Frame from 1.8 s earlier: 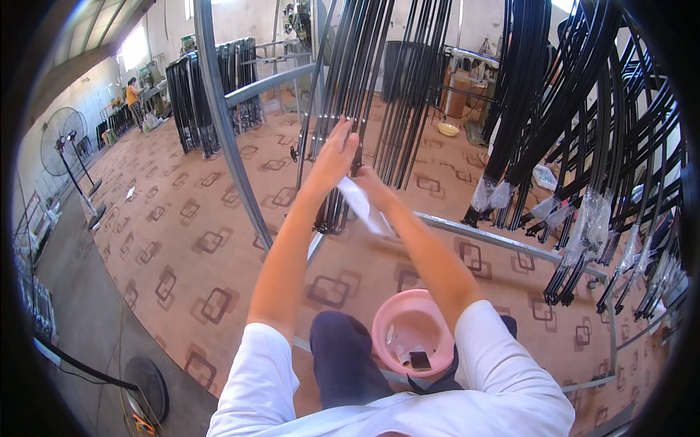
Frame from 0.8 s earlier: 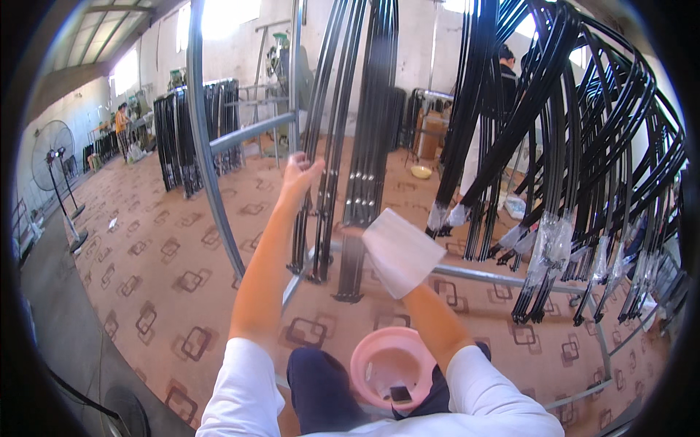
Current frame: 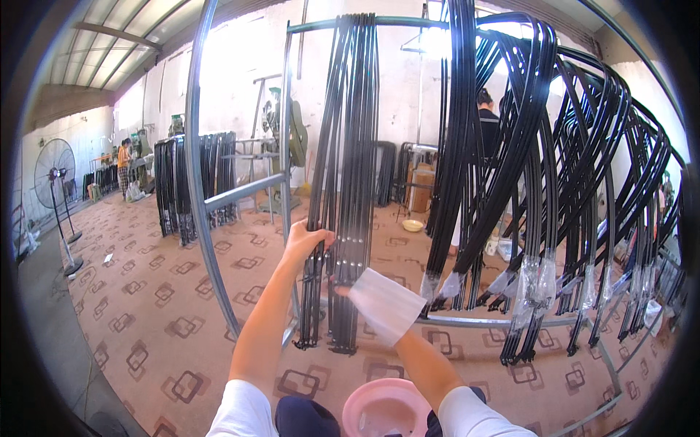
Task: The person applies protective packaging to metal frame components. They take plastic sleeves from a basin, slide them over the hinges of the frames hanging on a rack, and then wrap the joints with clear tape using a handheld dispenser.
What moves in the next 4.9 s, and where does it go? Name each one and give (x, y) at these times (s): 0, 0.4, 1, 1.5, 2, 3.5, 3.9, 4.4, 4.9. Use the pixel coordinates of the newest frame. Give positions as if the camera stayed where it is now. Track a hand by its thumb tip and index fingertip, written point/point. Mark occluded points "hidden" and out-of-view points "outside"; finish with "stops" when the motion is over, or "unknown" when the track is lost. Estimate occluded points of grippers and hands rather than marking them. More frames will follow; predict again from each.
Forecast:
bundle of black hinged metal frames: (349, 251) (384, 247) (396, 251) (433, 241) (410, 249) (399, 336) (394, 298) (375, 295) (370, 254)
smaller bunch of black hinged metal frames: (315, 249) (325, 248) (363, 250) stops
white foam sheet: (386, 306) (426, 305) (443, 312) (481, 314) (459, 319) (430, 337) (413, 350) (394, 347) (390, 323)
left hand: (328, 233)/(325, 232) (332, 217)/(329, 222) (345, 226)/(333, 208) (432, 214)/(441, 209) (416, 254)/(426, 247) (382, 300)/(404, 289) (401, 324)/(407, 299) (379, 324)/(381, 302) (362, 299)/(365, 282)
right hand: (344, 302)/(343, 289) (370, 304)/(368, 288) (390, 303)/(387, 283) (426, 289)/(422, 270) (404, 294)/(404, 284) (390, 287)/(391, 276) (407, 283)/(424, 265) (393, 306)/(402, 294) (396, 293)/(395, 282)

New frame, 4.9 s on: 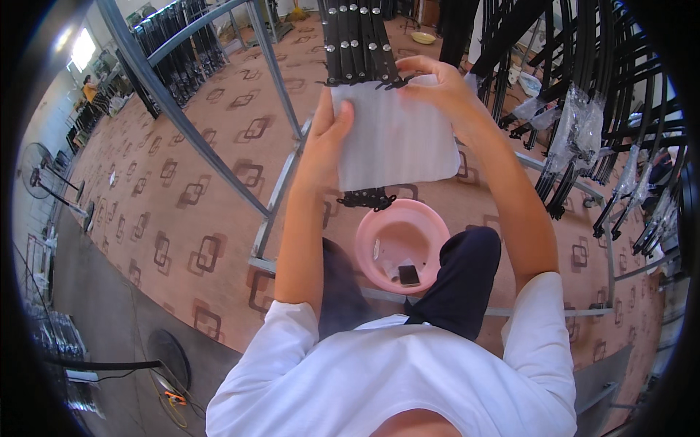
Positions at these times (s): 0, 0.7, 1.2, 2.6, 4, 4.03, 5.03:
bundle of black hinged metal frames: (357, 38) (367, 40) (373, 39) (352, 36) (370, 32) (372, 31) (381, 51)
white foam sheet: (394, 133) (391, 121) (391, 90) (356, 94) (333, 53) (335, 51) (359, 38)
left hand: (350, 100)/(355, 79) (341, 75)/(359, 70) (341, 24)/(361, 26) (319, 34)/(338, 32) (338, 31)/(345, 25) (340, 31)/(345, 24) (368, 20)/(365, 20)
right hand: (400, 91)/(399, 77) (393, 72)/(385, 64) (399, 28)/(394, 30) (384, 9)/(383, 11) (344, 2)/(339, 5) (346, 2)/(341, 6) (374, 17)/(364, 27)

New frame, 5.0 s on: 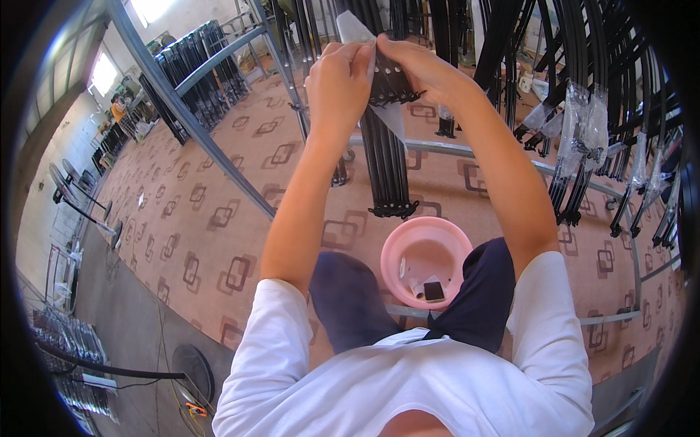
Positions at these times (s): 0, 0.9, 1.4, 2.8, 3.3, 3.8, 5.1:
bundle of black hinged metal frames: (387, 76) (362, 66) (350, 69) (377, 55) (356, 61) (364, 65) (340, 72)
white foam sheet: (366, 66) (336, 87) (356, 119) (377, 111) (345, 106) (342, 95) (333, 100)
left hand: (371, 49)/(369, 49) (340, 82)/(328, 78) (318, 69)/(315, 72) (334, 51)/(337, 58) (332, 54)/(336, 53) (331, 56)/(329, 50) (327, 65)/(315, 51)
right hand: (378, 45)/(371, 54) (386, 65)/(369, 60) (370, 50)/(356, 53) (371, 27)/(363, 29) (345, 17)/(337, 29) (340, 58)/(337, 49) (344, 69)/(331, 63)

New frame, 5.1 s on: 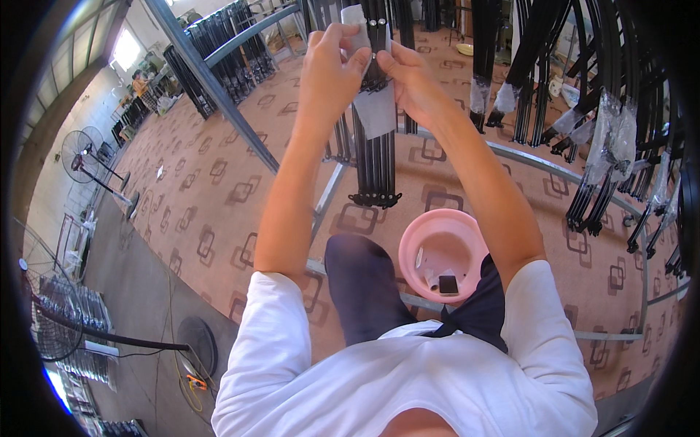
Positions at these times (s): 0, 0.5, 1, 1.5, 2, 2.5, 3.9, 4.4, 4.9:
bundle of black hinged metal frames: (375, 55) (377, 158) (370, 151) (390, 53) (377, 58) (375, 75) (392, 64) (398, 61) (408, 63)
white foam sheet: (366, 82) (373, 128) (352, 108) (376, 66) (365, 73) (367, 89) (388, 84) (397, 86) (405, 83)
roll of clear wrapping film: (431, 279) (431, 279) (431, 279) (431, 263) (441, 37) (388, 38) (417, 17) (424, 16) (425, 21)
left hand: (362, 47)/(350, 32) (366, 68)/(377, 69) (344, 74)/(352, 72) (392, 62)/(379, 43) (385, 65)/(381, 49) (361, 41)/(378, 57) (396, 55)/(394, 61) (407, 62)/(403, 58) (414, 61)/(410, 61)
right hand: (379, 52)/(366, 45) (385, 53)/(372, 56) (439, 245)/(437, 246) (426, 261)/(430, 260) (427, 62)/(432, 28) (385, 46)/(366, 34) (420, 18)/outside (428, 17)/outside (428, 21)/outside

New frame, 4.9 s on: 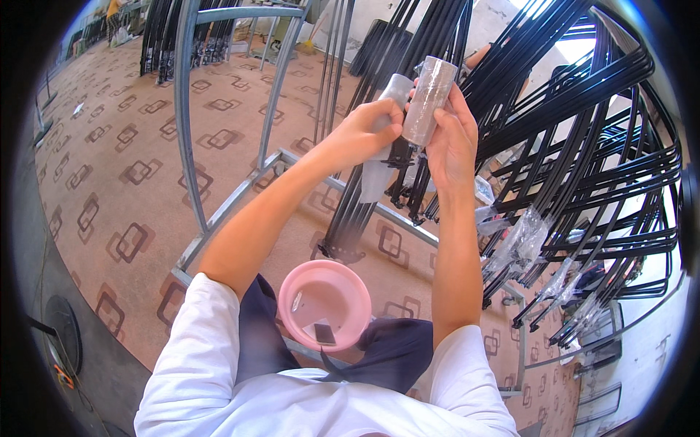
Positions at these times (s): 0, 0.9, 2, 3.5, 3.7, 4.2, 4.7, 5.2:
bundle of black hinged metal frames: (394, 131) (403, 138) (413, 125) (425, 148) (426, 148) (421, 119) (408, 117) (391, 111)
white foam sheet: (381, 147) (390, 159) (393, 145) (403, 168) (404, 169) (401, 128) (387, 128) (365, 133)
roll of clear wrapping film: (428, 102) (435, 106) (481, 148) (446, 102) (450, 102) (466, 126) (432, 92) (377, 50)
left hand: (401, 133)/(396, 131) (413, 141)/(405, 131) (406, 133)/(401, 140) (418, 140)/(411, 81) (419, 141)/(414, 83) (409, 136)/(405, 83) (390, 126)/(389, 74) (366, 78)/(387, 58)
right hand: (439, 108)/(439, 76) (443, 112)/(450, 81) (482, 135)/(474, 124) (427, 76)/(420, 79) (430, 75)/(426, 81) (464, 109)/(453, 110) (409, 85)/(394, 83) (390, 77)/(382, 72)

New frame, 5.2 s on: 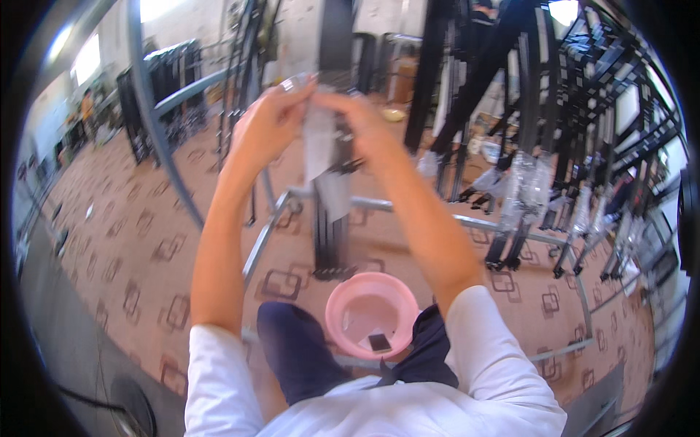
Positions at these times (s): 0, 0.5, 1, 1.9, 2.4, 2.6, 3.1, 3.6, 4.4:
bundle of black hinged metal frames: (337, 126) (338, 123) (343, 127) (358, 144) (361, 147) (361, 134) (350, 128) (317, 127) (330, 156)
white foam sheet: (323, 153) (329, 151) (334, 154) (352, 160) (355, 157) (350, 148) (339, 144) (305, 147) (329, 180)
roll of clear wrapping film: (290, 87) (300, 94) (296, 95) (373, 113) (381, 118) (399, 119) (338, 117) (279, 120) (325, 142)
left hand: (303, 109)/(314, 84) (309, 103)/(309, 105) (315, 99)/(307, 106) (347, 117)/(342, 110) (369, 159)/(373, 152) (360, 158)/(365, 150) (345, 156)/(354, 151) (284, 130)/(305, 136) (317, 137)/(306, 130)
right hand: (320, 99)/(315, 97) (318, 103)/(315, 95) (328, 102)/(325, 100) (374, 88)/(373, 93) (375, 95)/(376, 101) (382, 103)/(382, 105) (332, 125)/(323, 136) (296, 119)/(286, 125) (332, 113)/(341, 102)

